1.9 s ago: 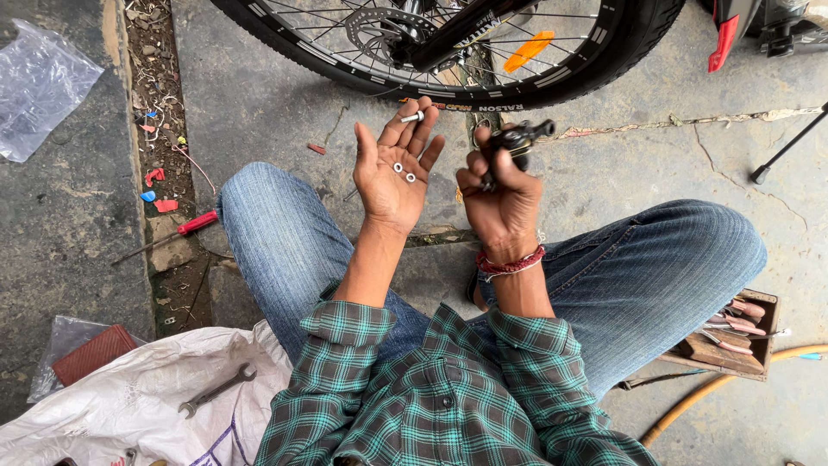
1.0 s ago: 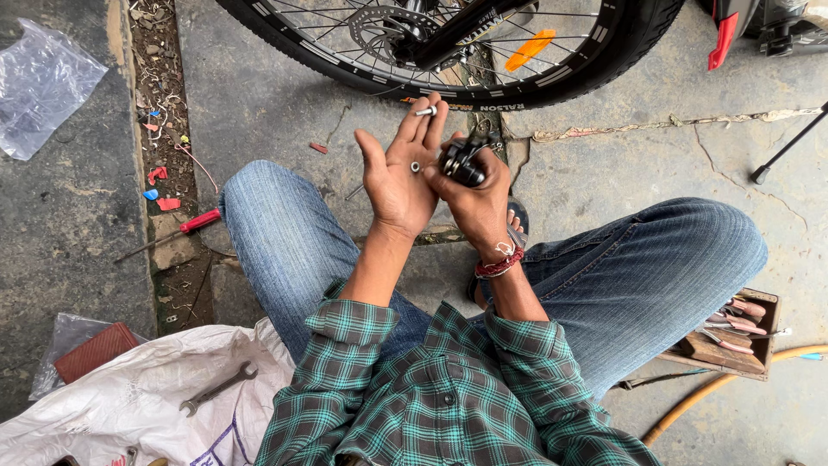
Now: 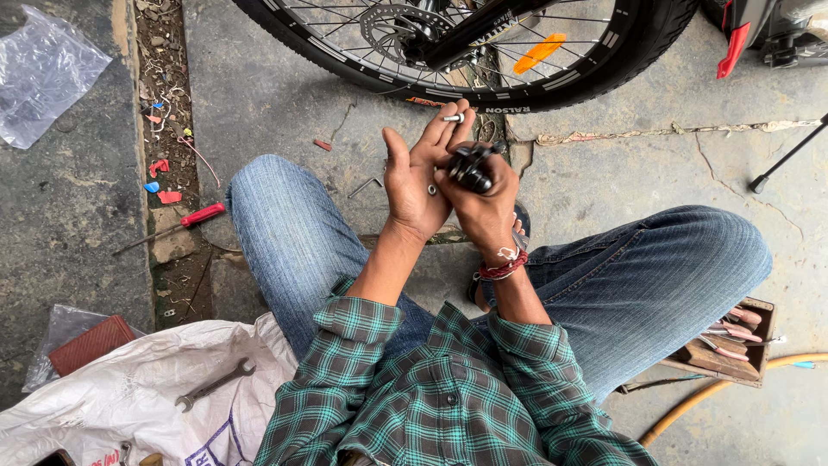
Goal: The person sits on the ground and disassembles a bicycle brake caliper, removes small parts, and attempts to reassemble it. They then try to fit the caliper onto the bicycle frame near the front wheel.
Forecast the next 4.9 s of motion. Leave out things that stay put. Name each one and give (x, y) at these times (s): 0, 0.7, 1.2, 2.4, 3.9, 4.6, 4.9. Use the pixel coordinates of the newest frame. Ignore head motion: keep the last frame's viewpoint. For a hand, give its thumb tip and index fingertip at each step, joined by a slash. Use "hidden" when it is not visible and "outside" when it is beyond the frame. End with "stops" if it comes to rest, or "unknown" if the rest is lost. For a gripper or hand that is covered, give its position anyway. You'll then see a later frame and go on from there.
black brake caliper: (472, 168) (499, 153) (493, 155) (532, 145) (539, 143) (529, 161) (549, 157)
silver bolt: (453, 118) (447, 111) (448, 113) hidden (445, 192) (434, 186) (425, 184)
silver bolt: hidden hidden hidden (490, 183) (480, 191) (471, 162) (499, 153)
small silver washer: (438, 166) (459, 165) (443, 169) hidden hidden hidden hidden
left hand: (377, 131)/(456, 102) (369, 126)/(449, 97) (371, 126)/(450, 97) (419, 124)/(433, 146) (490, 205)/(487, 190) (466, 163)/(464, 153) (470, 163)/(459, 151)
right hand: (438, 175)/(449, 156) (468, 165)/(479, 138) (449, 166)/(469, 143) (560, 145)/(531, 121) (585, 150)/(532, 119) (482, 168)/(513, 139) (516, 157)/(540, 132)

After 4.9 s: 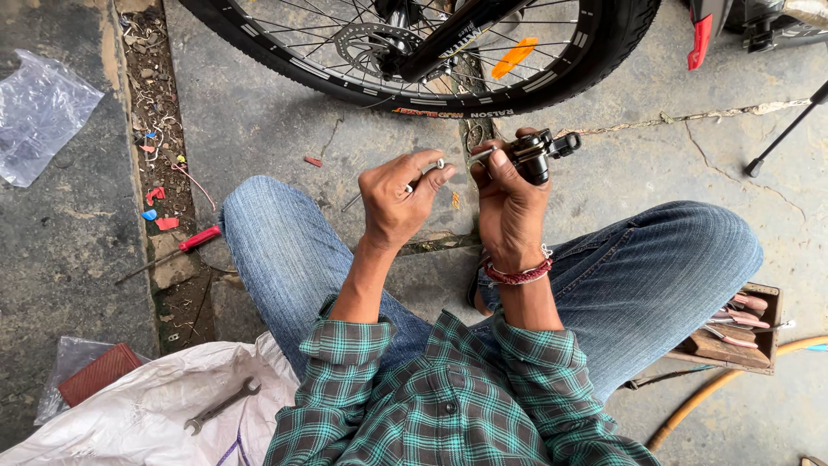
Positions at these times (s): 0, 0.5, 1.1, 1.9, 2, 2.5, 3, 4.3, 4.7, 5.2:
black brake caliper: (532, 155) (523, 155) (519, 151) (463, 171) (459, 174) (468, 173) (508, 161) (511, 167) stops
silver bolt: (408, 190) (402, 175) (405, 181) (398, 162) (397, 163) (396, 163) hidden hidden hidden hidden
silver bolt: (481, 154) (475, 155) (473, 155) hidden hidden hidden (480, 187) (459, 192) (451, 192) (451, 191)
left hand: (451, 166)/(440, 155) (444, 156)/(431, 158) (401, 138)/(406, 143) (346, 136)/(398, 95) (349, 137)/(398, 96) (356, 139)/(398, 109) (472, 201)/(479, 170) (468, 202)/(469, 182) (461, 204)/(458, 183) (460, 204)/(457, 183)
right hand: (498, 157)/(521, 130) (493, 157)/(510, 135) (492, 154)/(505, 135) (423, 187)/(445, 158) (416, 189)/(441, 159) (424, 187)/(450, 155) (482, 188)/(493, 146) (475, 187)/(491, 147) stops

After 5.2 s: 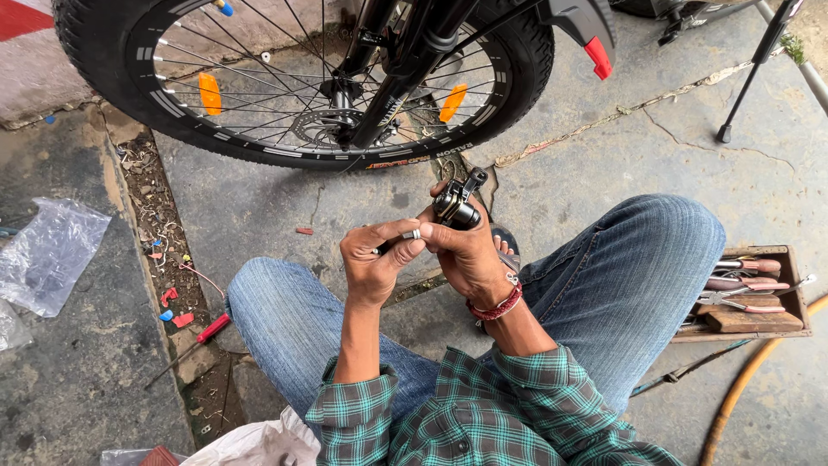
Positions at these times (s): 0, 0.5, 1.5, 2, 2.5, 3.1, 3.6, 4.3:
black brake caliper: (457, 205) (460, 200) (483, 191) (479, 193) (451, 199) (457, 197) stops
silver bolt: (410, 234) (393, 231) (443, 217) (425, 208) (409, 220) (411, 221) (422, 220) (419, 208)
left hand: (421, 244)/(414, 225) (392, 246)/(397, 221) (444, 222)/(438, 214) (423, 212)/(423, 204) (419, 226)/(412, 210) (423, 226)/(413, 206) (428, 225)/(418, 208) (408, 211)/(413, 205)
right hand: (424, 228)/(435, 191) (441, 210)/(439, 186) (489, 188)/(468, 173) (444, 201)/(464, 174) (427, 209)/(430, 189) (427, 211)/(435, 193) (430, 210)/(446, 200) (441, 202)/(439, 195)

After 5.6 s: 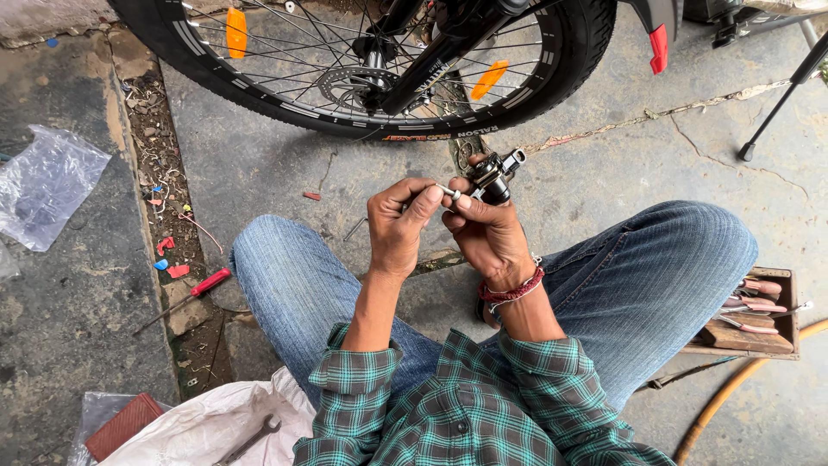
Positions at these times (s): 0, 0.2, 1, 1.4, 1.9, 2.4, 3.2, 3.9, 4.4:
black brake caliper: (492, 179) (491, 177) (488, 178) (488, 179) (473, 181) (465, 180) (426, 219) (416, 220) (397, 217)
silver bolt: hidden hidden (392, 199) (395, 210) (400, 191) (404, 173) hidden hidden hidden
silver bolt: (449, 192) (452, 191) (436, 189) (437, 188) (431, 197) hidden hidden hidden hidden
left hand: (434, 192)/(441, 192) (432, 191)/(440, 192) (377, 173)/(391, 172) (386, 174)/(398, 168) (391, 171)/(392, 179) (394, 170)/(402, 175) (416, 190)/(420, 192) (407, 194)/(413, 197) (391, 189)/(393, 191)
right hand: (462, 200)/(474, 162) (465, 199)/(474, 161) (449, 196)/(466, 159) (451, 193)/(466, 161) (445, 194)/(455, 166) (438, 197)/(448, 170) (428, 228)/(424, 196) (442, 238)/(450, 173) (455, 206)/(461, 174)

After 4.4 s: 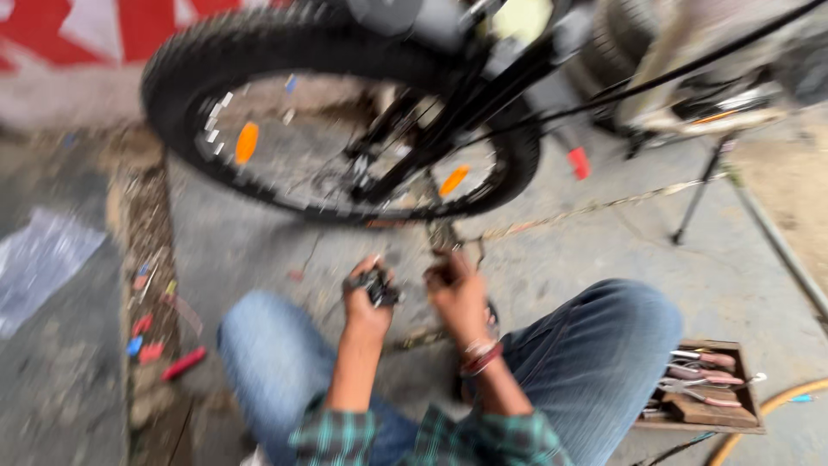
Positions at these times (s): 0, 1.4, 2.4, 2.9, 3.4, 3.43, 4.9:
black brake caliper: (375, 286) (393, 285) (408, 273) (421, 270) (426, 269) (426, 269) (463, 287)
left hand: (370, 260)/(372, 262) (382, 253)/(387, 260) (376, 254)/(381, 257) (400, 264)/(401, 265) (424, 272)/(419, 265) (425, 273)/(420, 265) (477, 267)/(477, 255)
right hand: (428, 276)/(433, 248) (404, 277)/(406, 273) (411, 273)/(414, 261) (423, 268)/(427, 257) (427, 271)/(431, 258) (428, 271)/(431, 259) (481, 261)/(473, 262)

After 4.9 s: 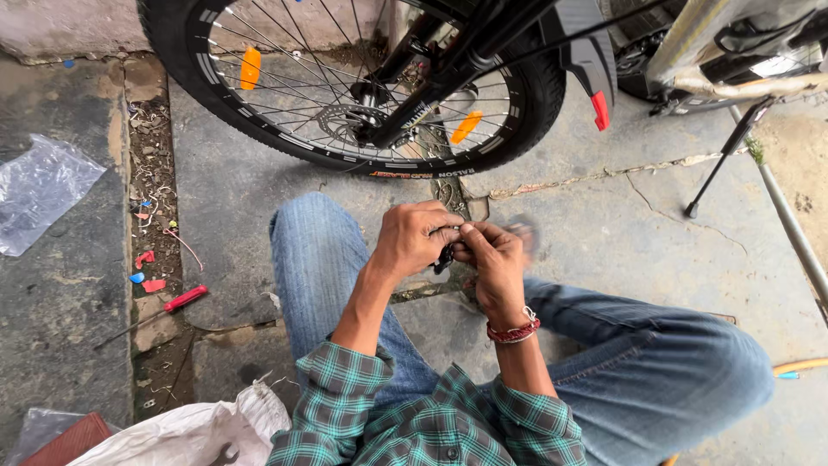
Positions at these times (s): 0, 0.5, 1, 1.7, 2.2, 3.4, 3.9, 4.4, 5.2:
black brake caliper: (445, 252) (410, 184) (408, 163) (406, 161) (406, 155) (405, 158) (408, 159) (409, 162) (402, 159)
left hand: (460, 232)/(461, 219) (397, 175)/(396, 172) (392, 167)/(399, 177) (391, 162)/(395, 174) (391, 162)/(398, 170) (387, 166)/(393, 172) (390, 164)/(396, 168) (390, 162)/(398, 167) (380, 164)/(384, 166)
right hand: (467, 227)/(460, 227) (432, 165)/(430, 167) (432, 150)/(428, 149) (430, 148)/(428, 145) (426, 143)/(424, 141) (427, 149)/(423, 145) (437, 156)/(431, 152) (437, 162)/(432, 158) (427, 155)/(424, 150)

